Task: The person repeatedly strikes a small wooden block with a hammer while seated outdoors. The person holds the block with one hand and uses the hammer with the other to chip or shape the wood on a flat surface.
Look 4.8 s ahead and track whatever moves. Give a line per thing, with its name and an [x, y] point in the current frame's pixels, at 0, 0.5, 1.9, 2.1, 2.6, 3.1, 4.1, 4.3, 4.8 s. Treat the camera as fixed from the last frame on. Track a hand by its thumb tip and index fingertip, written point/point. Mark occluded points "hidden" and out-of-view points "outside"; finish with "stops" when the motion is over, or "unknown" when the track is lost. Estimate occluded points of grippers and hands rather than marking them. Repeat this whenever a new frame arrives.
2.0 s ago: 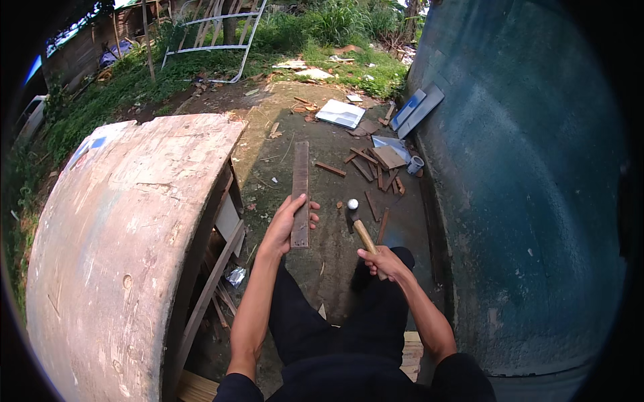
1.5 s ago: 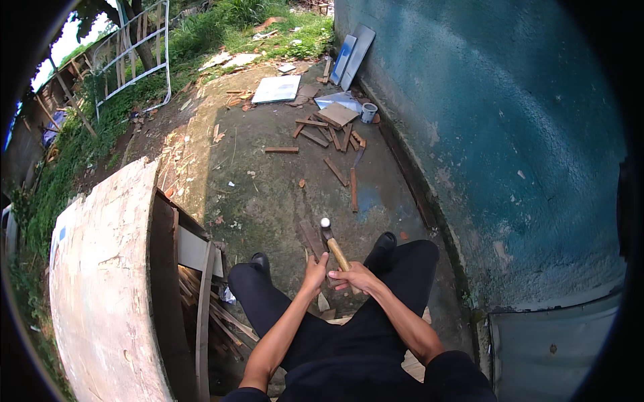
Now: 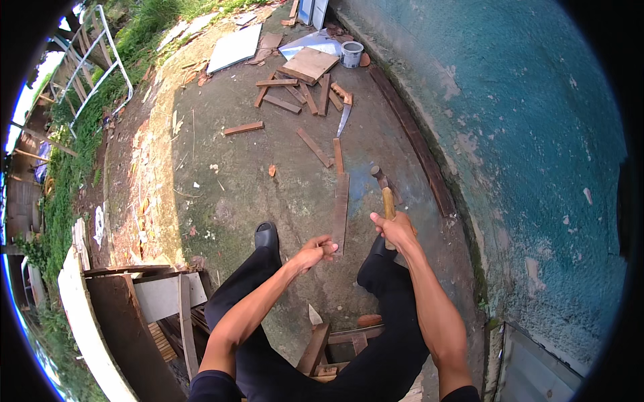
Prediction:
claw hammer with wooden handle: [387, 201] [371, 176] [358, 192] [342, 212] [359, 203] [381, 197] [267, 261] [176, 312] [144, 388]
flat gray-brown wooden slat: [340, 213] [356, 179] [355, 179] [355, 179] [355, 179] [355, 179] hidden hidden hidden
brown wooden block with nails: [314, 147] [314, 147] [311, 216] [317, 248] [323, 260] [327, 249] [102, 356] [113, 388] [147, 395]
left hand: [337, 243]/[335, 239] [362, 203]/[360, 201] [290, 208]/[292, 203] [291, 226]/[296, 221] [307, 237]/[315, 230] [325, 257]/[324, 262] [119, 373]/[103, 359] [118, 389]/[104, 377] [150, 394]/[136, 382]
right hand: [371, 215]/[379, 221] [364, 196]/[371, 190] [334, 231]/[354, 206] [313, 261]/[335, 224] [320, 237]/[346, 218] [340, 213]/[353, 204] [245, 251]/[252, 243] [155, 308]/[166, 305] [142, 390]/[146, 386]

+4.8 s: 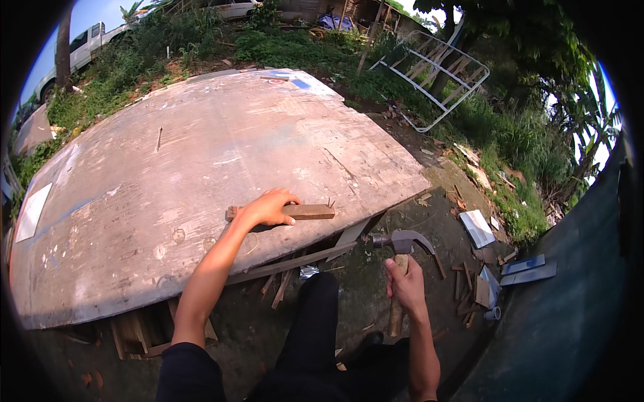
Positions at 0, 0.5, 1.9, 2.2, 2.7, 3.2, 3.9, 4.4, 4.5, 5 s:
claw hammer with wooden handle: [401, 269] [376, 237] [386, 197] [379, 193] [369, 170] [362, 204] [423, 322] [412, 357] [412, 357] [400, 355]
brown wooden block with nails: [281, 212] [282, 214] [282, 219] [282, 216] [283, 217] [282, 215] [407, 253] [405, 307] [404, 308] [376, 298]
left hand: [294, 223]/[299, 204] [314, 221]/[309, 206] [316, 227]/[310, 211] [317, 224]/[308, 208] [318, 224]/[310, 209] [319, 223]/[310, 208] [409, 248]/[410, 245] [415, 309]/[410, 304] [414, 311]/[408, 305] [404, 314]/[391, 304]
right hand: [389, 261]/[391, 265] [364, 228]/[365, 233] [367, 197]/[378, 198] [368, 193]/[377, 190] [357, 177]/[366, 174] [354, 208]/[362, 200] [412, 319]/[412, 319] [406, 352]/[406, 358] [406, 353]/[406, 361] [397, 351]/[398, 363]

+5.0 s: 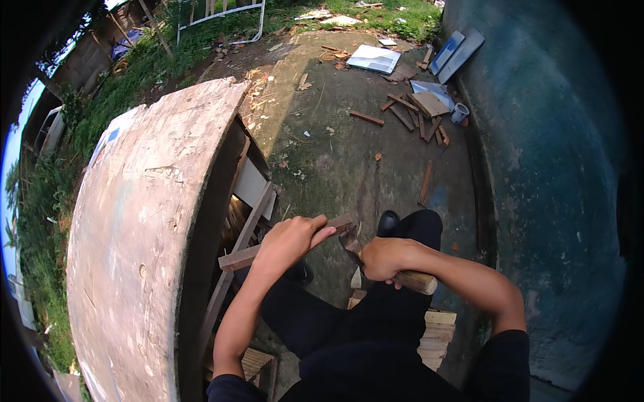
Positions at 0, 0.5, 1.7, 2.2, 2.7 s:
claw hammer with wooden handle: [377, 266] [380, 265] [380, 286] [378, 288] [383, 289]
brown wooden block with nails: [290, 242] [312, 247] [333, 260] [333, 262] [319, 264]
left hand: [333, 230]/[315, 229] [328, 240]/[317, 252] [336, 259]/[331, 272] [333, 256]/[331, 269] [332, 255]/[325, 269]
right hand: [368, 268]/[385, 274] [363, 268]/[381, 276] [363, 294]/[374, 300] [360, 296]/[370, 303] [368, 293]/[382, 302]

